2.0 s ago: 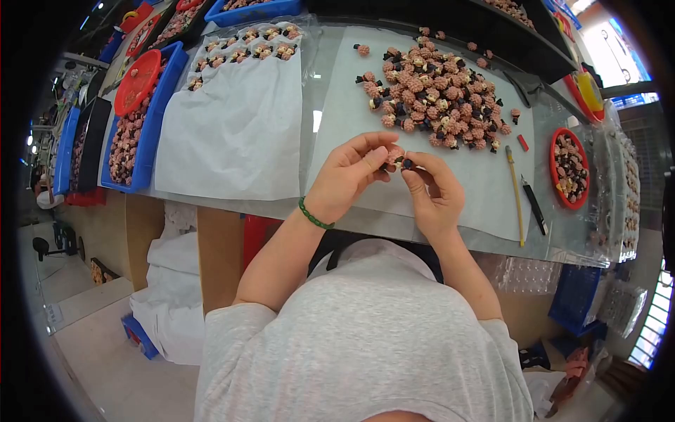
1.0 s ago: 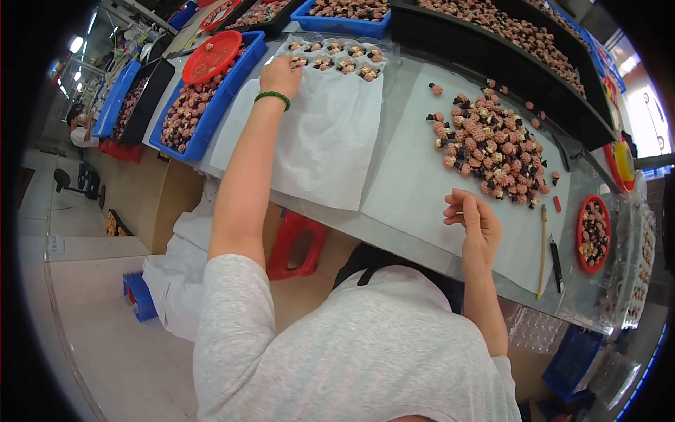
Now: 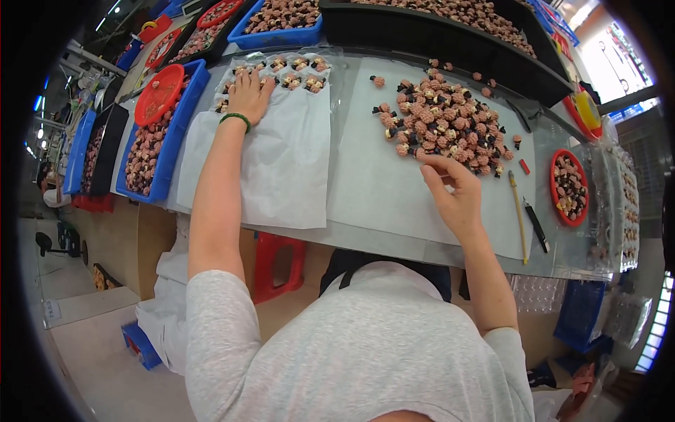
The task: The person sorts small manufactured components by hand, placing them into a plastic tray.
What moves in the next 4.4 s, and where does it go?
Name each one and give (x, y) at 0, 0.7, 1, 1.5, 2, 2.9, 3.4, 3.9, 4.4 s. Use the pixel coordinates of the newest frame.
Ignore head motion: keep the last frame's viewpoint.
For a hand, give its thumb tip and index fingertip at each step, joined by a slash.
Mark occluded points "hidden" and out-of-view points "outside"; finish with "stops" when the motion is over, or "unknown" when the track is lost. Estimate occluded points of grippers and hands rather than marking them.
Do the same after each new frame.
small pink and black figurine: hidden hidden (403, 152) (415, 185) (388, 183) (396, 189) (400, 198) hidden hidden
small pink and black figurine: hidden hidden hidden (405, 151) (405, 154) (412, 192) (410, 195) hidden hidden
left hand: (270, 82)/(254, 69) (388, 171)/(394, 160) (378, 171)/(381, 161) (408, 181)/(413, 172) (380, 173)/(390, 167) (403, 191)/(411, 177) (411, 202)/(417, 181) (270, 99)/(263, 88) (296, 104)/(270, 86)
right hand: (429, 168)/(425, 157) (395, 141)/(388, 130) (396, 156)/(398, 148) (423, 198)/(420, 188) (412, 160)/(406, 145) (420, 204)/(422, 189) (418, 194)/(416, 188) (431, 189)/(409, 190) (386, 144)/(373, 130)

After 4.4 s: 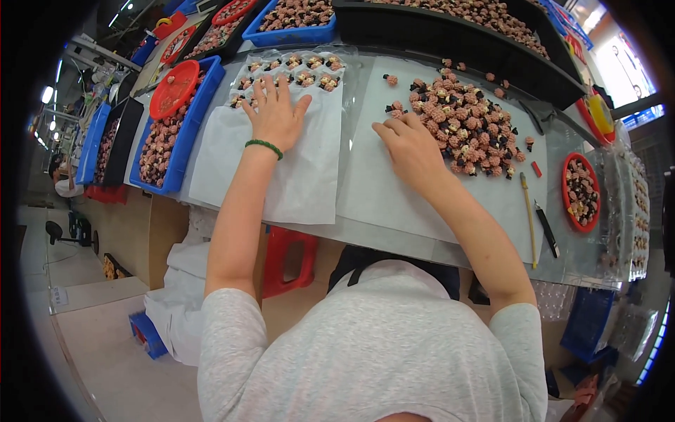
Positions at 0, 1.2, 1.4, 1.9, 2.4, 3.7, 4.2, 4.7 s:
small pink and black figurine: hidden (394, 177) (393, 187) (395, 180) (404, 180) hidden (296, 104) (296, 104)
small pink and black figurine: hidden hidden hidden (424, 185) (424, 186) hidden (300, 98) (300, 98)
small pink and black figurine: hidden hidden hidden hidden hidden hidden (433, 131) (421, 184)
left hand: (307, 100)/(281, 82) (387, 162)/(400, 161) (392, 163)/(405, 168) (418, 179)/(421, 173) (409, 176)/(417, 169) (324, 106)/(292, 86) (398, 153)/(401, 142) (416, 177)/(424, 170)
right hand: (395, 140)/(382, 127) (421, 171)/(417, 154) (425, 156)/(416, 143) (427, 198)/(431, 180) (431, 199)/(436, 184) (429, 167)/(427, 157) (437, 137)/(438, 125) (430, 191)/(428, 180)

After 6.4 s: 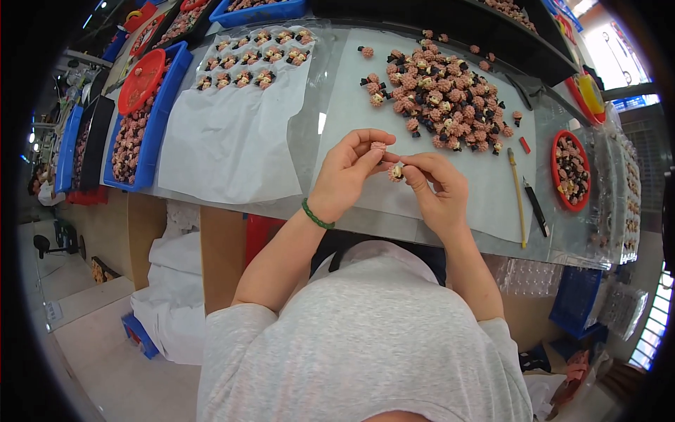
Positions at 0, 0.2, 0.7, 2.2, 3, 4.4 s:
small pink and black figurine: (378, 149) (380, 168) hidden (287, 81) stops
small pink and black figurine: (397, 172) (392, 162) hidden (291, 75) stops
small pink and black figurine: hidden hidden hidden (400, 158) (388, 169) (244, 105)
small pink and black figurine: hidden hidden hidden hidden (414, 164) (255, 97)
left hand: (380, 146)/(389, 134) (393, 172)/(396, 142) (301, 73)/(287, 61) (390, 151)/(399, 142) (394, 136)/(411, 147) (272, 103)/(264, 78)
right hand: (408, 171)/(405, 160) (401, 161)/(396, 151) (414, 158)/(405, 152) (401, 176)/(407, 157) (425, 165)/(419, 136) (419, 152)/(402, 150)

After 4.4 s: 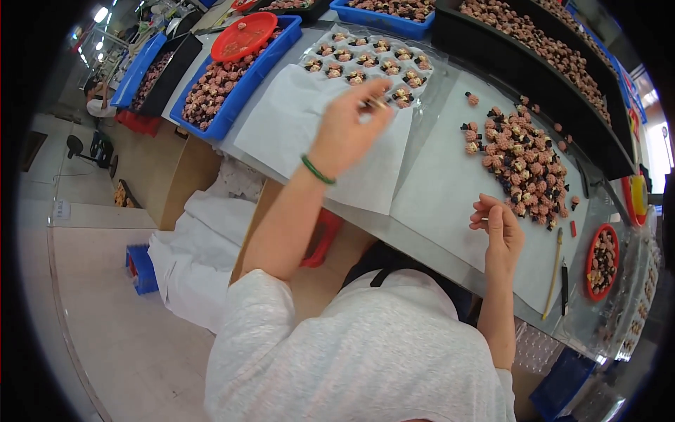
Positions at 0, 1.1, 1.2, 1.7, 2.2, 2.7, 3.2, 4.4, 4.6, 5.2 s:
small pink and black figurine: (367, 107) (297, 86) stops
small pink and black figurine: (379, 103) (302, 83) stops
small pink and black figurine: hidden (492, 167) (480, 188) (473, 209) (457, 205) (461, 203) (465, 201) hidden hidden (316, 92)
small pink and black figurine: hidden hidden hidden hidden hidden (481, 206) (481, 214) hidden hidden (320, 87)
small pink and black figurine: hidden hidden hidden (469, 145) (469, 145) (469, 145) (469, 145) (469, 145) (469, 161) (466, 202)
left hand: (384, 114)/(382, 88) (454, 170)/(456, 160) (466, 186)/(471, 184) (470, 199)/(482, 197) (462, 184)/(474, 189) (479, 192)/(480, 195) (468, 199)/(480, 189) (329, 89)/(305, 72) (343, 84)/(319, 60) (466, 195)/(473, 194)
right hand: (496, 207)/(480, 199) (494, 179)/(498, 162) (484, 197)/(492, 182) (480, 222)/(481, 211) (510, 171)/(519, 159) (477, 217)/(490, 201) (480, 224)/(488, 212) (498, 174)/(497, 162) (476, 149)/(467, 131) (469, 217)/(478, 203)

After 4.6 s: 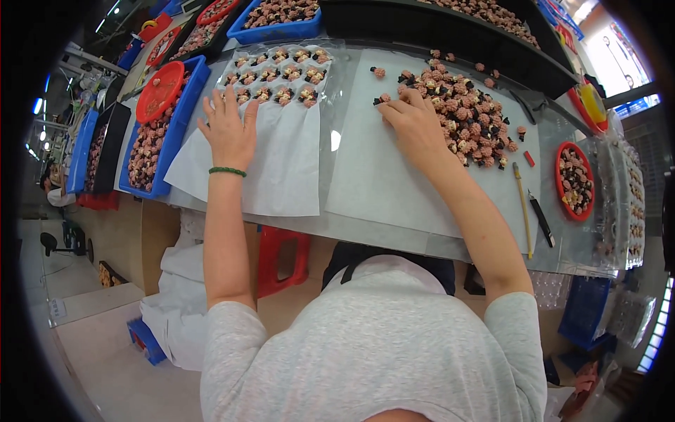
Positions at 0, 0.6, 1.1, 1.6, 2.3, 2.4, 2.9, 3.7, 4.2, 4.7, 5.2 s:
small pink and black figurine: (394, 133) (404, 173) (381, 169) (380, 168) (379, 166) (380, 166) (324, 149) (276, 130) (251, 121) stops
small pink and black figurine: hidden (386, 107) (386, 107) (391, 159) (408, 185) (401, 188) (337, 141) (281, 123) (253, 115) stops
small pink and black figurine: hidden (383, 97) (383, 97) (383, 97) (383, 97) (383, 97) (383, 97) (391, 138) (396, 165) (407, 174) (371, 177)
small pink and black figurine: hidden hidden hidden hidden hidden hidden hidden hidden hidden (411, 123) (405, 144)
left hand: (254, 103)/(227, 88) (397, 166)/(407, 162) (370, 154)/(389, 155) (382, 153)/(385, 142) (386, 164)/(389, 151) (389, 168)/(391, 154) (339, 148)/(332, 120) (266, 116)/(240, 95) (388, 162)/(396, 154) (397, 165)/(409, 160) (372, 157)/(383, 151)
right hand: (399, 118)/(383, 104) (408, 186)/(414, 169) (393, 135)/(390, 123) (397, 146)/(394, 128) (416, 183)/(416, 173) (410, 182)/(408, 173) (417, 167)/(403, 167) (378, 109)/(368, 101) (403, 174)/(409, 154) (410, 186)/(420, 166) (409, 142)/(397, 126)

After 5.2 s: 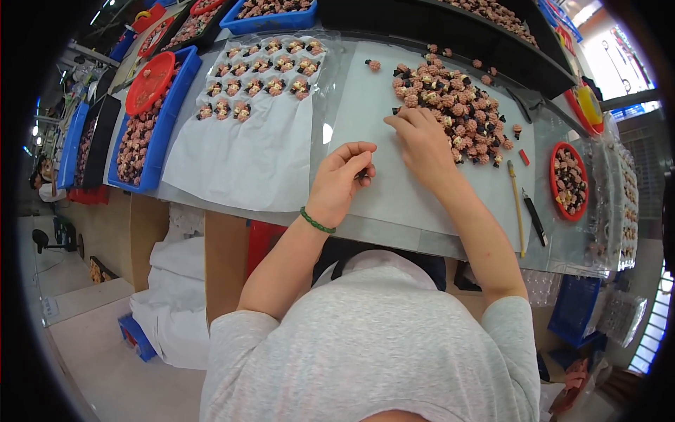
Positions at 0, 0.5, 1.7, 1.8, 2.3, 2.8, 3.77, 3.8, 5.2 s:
small pink and black figurine: (363, 173) (367, 163) hidden hidden (262, 117) stops
small pink and black figurine: (399, 139) (393, 162) hidden hidden (264, 111) stops
small pink and black figurine: hidden hidden hidden hidden (390, 138) (389, 166) hidden hidden (374, 176)
small pink and black figurine: hidden hidden hidden hidden (376, 107) (376, 107) (378, 110) (378, 110) (381, 169)
left hand: (365, 152)/(375, 147) (388, 157)/(393, 153) (272, 106)/(262, 92) (279, 110)/(261, 93) (339, 126)/(347, 126) (384, 163)/(385, 154) (358, 155)/(369, 150) (358, 153)/(368, 148) (386, 176)/(389, 154)
right hand: (402, 138)/(391, 121) (403, 170)/(400, 159) (396, 145)/(394, 136) (398, 131)/(394, 117) (393, 146)/(391, 119) (412, 176)/(408, 164) (372, 112)/(376, 97) (372, 115)/(375, 102) (396, 172)/(393, 167)

